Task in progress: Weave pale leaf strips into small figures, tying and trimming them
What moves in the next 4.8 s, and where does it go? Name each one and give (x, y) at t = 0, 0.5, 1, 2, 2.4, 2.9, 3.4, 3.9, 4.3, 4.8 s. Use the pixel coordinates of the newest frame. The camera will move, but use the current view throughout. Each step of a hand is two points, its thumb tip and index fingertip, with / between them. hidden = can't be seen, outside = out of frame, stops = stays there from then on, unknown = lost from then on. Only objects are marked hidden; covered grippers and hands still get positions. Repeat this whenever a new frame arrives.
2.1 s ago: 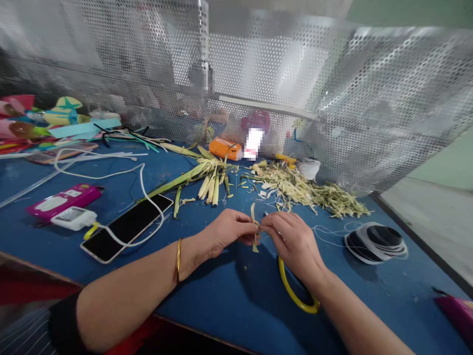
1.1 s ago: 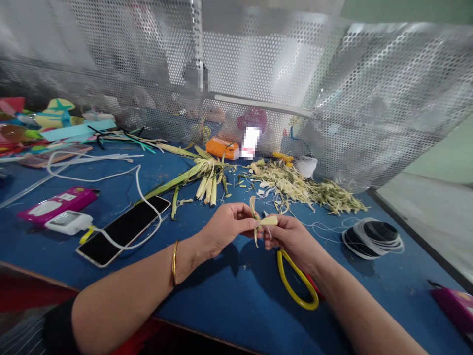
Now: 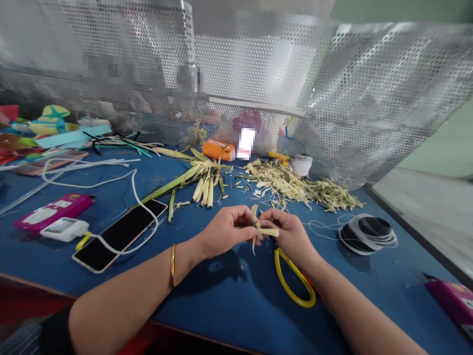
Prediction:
small woven pale leaf figure: (258, 229) (248, 214) (255, 226) (255, 225) (254, 221) (249, 221) (256, 227) (243, 248) (238, 255) (239, 258)
left hand: (263, 232)/(257, 229) (248, 216)/(245, 217) (256, 234)/(255, 233) (254, 233)/(253, 231) (258, 223)/(252, 219) (248, 223)/(250, 223) (247, 230)/(248, 233) (255, 264)/(246, 249) (232, 245)/(236, 245) (235, 239)/(232, 244)
right hand: (259, 222)/(261, 229) (259, 229)/(252, 235) (268, 218)/(262, 228) (267, 222)/(261, 232) (256, 223)/(257, 230) (259, 227)/(252, 235) (263, 223)/(263, 229) (251, 241)/(246, 247) (251, 243)/(246, 249) (254, 246)/(252, 257)

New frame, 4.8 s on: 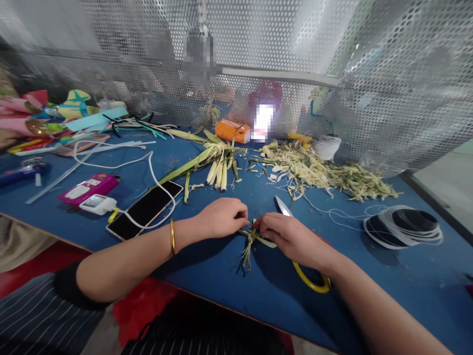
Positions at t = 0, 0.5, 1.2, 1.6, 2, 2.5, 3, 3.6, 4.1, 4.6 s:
small woven pale leaf figure: (251, 240) (253, 241) (257, 244) (258, 246) (259, 242) (259, 235) (259, 235) (257, 236) (256, 233) (255, 228)
left hand: (247, 222)/(244, 226) (257, 218)/(251, 225) (259, 233)/(263, 232) (264, 235)/(260, 235) (262, 225)/(261, 228) (260, 220)/(258, 220) (261, 225)/(259, 223) (251, 221)/(257, 224) (248, 216)/(256, 221) (249, 215)/(256, 222)
right hand: (266, 230)/(264, 240) (263, 227)/(262, 237) (260, 226)/(263, 235) (258, 218)/(261, 228) (266, 222)/(260, 223) (265, 223)/(265, 228) (264, 223)/(260, 224) (263, 222)/(256, 220) (264, 219)/(253, 219) (264, 219)/(262, 220)

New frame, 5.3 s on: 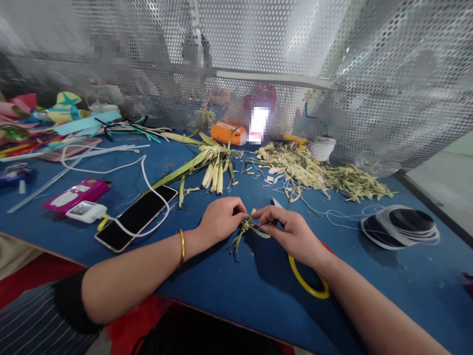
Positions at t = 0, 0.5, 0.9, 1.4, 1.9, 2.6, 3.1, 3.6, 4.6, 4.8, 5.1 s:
small woven pale leaf figure: (245, 228) (249, 237) (252, 241) (250, 241) (247, 237) (251, 240) (252, 241) (251, 241) (253, 238) (254, 238) (251, 234)
left hand: (245, 214)/(244, 218) (259, 217)/(251, 219) (257, 222)/(252, 224) (253, 225)/(250, 226) (256, 220)/(249, 216) (258, 226)/(257, 227) (260, 227)/(256, 224) (259, 226)/(255, 223) (256, 227)/(257, 223) (252, 224)/(259, 224) (254, 221)/(256, 223)
right hand: (262, 225)/(263, 230) (259, 222)/(263, 227) (262, 224)/(260, 230) (263, 228)/(258, 233) (259, 219)/(261, 223) (265, 213)/(260, 211) (261, 222)/(257, 229) (261, 221)/(257, 228) (263, 223)/(254, 215) stops

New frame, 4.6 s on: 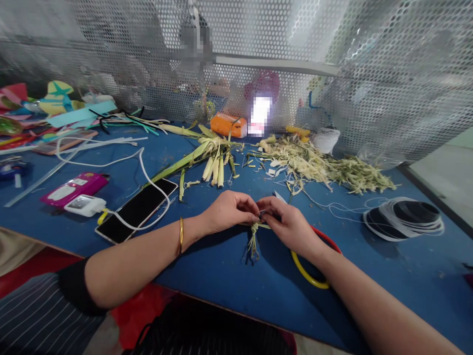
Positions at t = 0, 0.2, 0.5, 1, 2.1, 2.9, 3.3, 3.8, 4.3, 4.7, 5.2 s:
small woven pale leaf figure: (254, 231) (256, 231) (252, 227) (255, 227) (254, 226) (249, 232) (248, 224) (256, 208) (253, 208) (247, 206) (230, 185)
left hand: (258, 220)/(259, 215) (254, 217)/(260, 216) (256, 214)/(257, 215) (260, 213)/(259, 217) (257, 204)/(253, 207) (256, 214)/(252, 217) (256, 204)/(254, 207) (254, 187)/(252, 200) (262, 208)/(258, 213) (251, 204)/(248, 211) (235, 183)/(229, 191)
right hand: (265, 216)/(255, 208) (263, 216)/(255, 212) (265, 216)/(256, 210) (265, 216)/(257, 218) (262, 212)/(264, 221) (256, 219)/(262, 230) (255, 218)/(264, 229) (268, 204)/(270, 214) (272, 201)/(271, 206) (284, 190)/(287, 188) (311, 243)/(298, 228)

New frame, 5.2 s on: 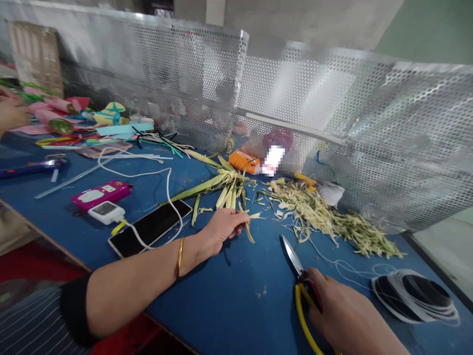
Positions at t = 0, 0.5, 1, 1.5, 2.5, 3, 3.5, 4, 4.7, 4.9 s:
small woven pale leaf figure: (247, 220) (246, 213) (248, 216) (253, 223) (253, 221) (256, 219) (253, 216) (251, 222) (255, 230) (255, 232)
scissors with yellow and red handles: (302, 283) (292, 261) (286, 269) (283, 270) (308, 262) (322, 266) (296, 264) (289, 265) (291, 260) (291, 260)
left hand: (251, 218)/(244, 225) (250, 212)/(245, 219) (252, 215)/(247, 221) (258, 224)/(255, 229) (260, 219)/(256, 225) (263, 222)/(258, 221) (257, 216)/(254, 217) (254, 216)/(252, 217) (255, 220)/(257, 223) (254, 223)/(257, 225)
right hand: (319, 304)/(305, 281) (286, 272)/(280, 248) (285, 285)/(276, 257) (274, 274)/(267, 260) (300, 263)/(296, 243) (314, 275)/(311, 241) (281, 276)/(287, 247) (277, 277)/(286, 242) (282, 270)/(289, 239) (283, 270)/(289, 240)

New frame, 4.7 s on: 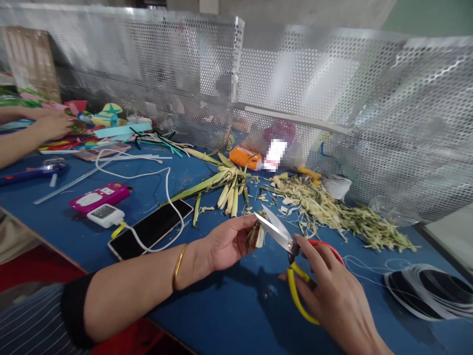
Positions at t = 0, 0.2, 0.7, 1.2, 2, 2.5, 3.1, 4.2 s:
small woven pale leaf figure: (258, 228) (258, 230) (261, 234) (259, 236) (258, 236) (262, 227) (279, 251) (284, 263)
scissors with yellow and red handles: (298, 259) (298, 260) (297, 259) (296, 261) (297, 260) (319, 256) (310, 254) (316, 255)
left hand: (258, 218)/(260, 221) (257, 221)/(260, 223) (266, 223)/(266, 219) (265, 226)/(267, 221) (267, 224)/(265, 225) (264, 219)/(261, 216) (289, 256)/(282, 251) (288, 258)/(282, 259)
right hand: (289, 269)/(295, 236) (289, 269)/(295, 238) (284, 273)/(292, 238) (288, 270)/(294, 238) (294, 271)/(294, 240) (305, 257)/(310, 236) (291, 260)/(293, 237) (296, 257)/(302, 237)

